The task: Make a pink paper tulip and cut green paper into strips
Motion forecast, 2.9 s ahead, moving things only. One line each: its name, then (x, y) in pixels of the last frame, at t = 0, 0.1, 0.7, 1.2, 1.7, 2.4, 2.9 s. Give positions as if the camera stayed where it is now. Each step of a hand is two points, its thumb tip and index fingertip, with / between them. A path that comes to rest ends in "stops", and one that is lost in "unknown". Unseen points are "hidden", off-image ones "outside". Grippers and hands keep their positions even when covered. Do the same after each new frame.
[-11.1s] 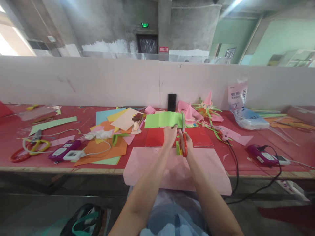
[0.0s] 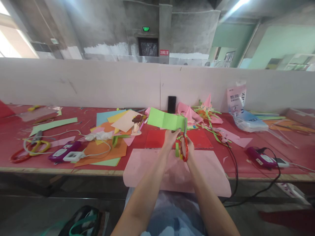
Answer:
green paper sheet: (167, 120) (167, 120) (166, 120) (166, 121) (171, 123) (169, 121) (155, 118)
left hand: (163, 131)/(163, 136) (163, 131)/(163, 136) (163, 131)/(163, 136) (163, 132)/(163, 137) (168, 135)/(166, 136) (164, 131)/(164, 133) (154, 121)/(156, 125)

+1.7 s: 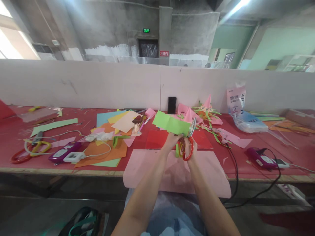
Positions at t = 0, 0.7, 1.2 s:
green paper sheet: (171, 123) (169, 122) (156, 118)
scissors with red and yellow handles: (189, 140) (187, 139) (180, 140)
left hand: (168, 136)/(166, 137) (164, 132)/(164, 133) (154, 122)/(156, 126)
right hand: (168, 138)/(168, 142) (168, 136)/(167, 140) (159, 139)/(161, 140)

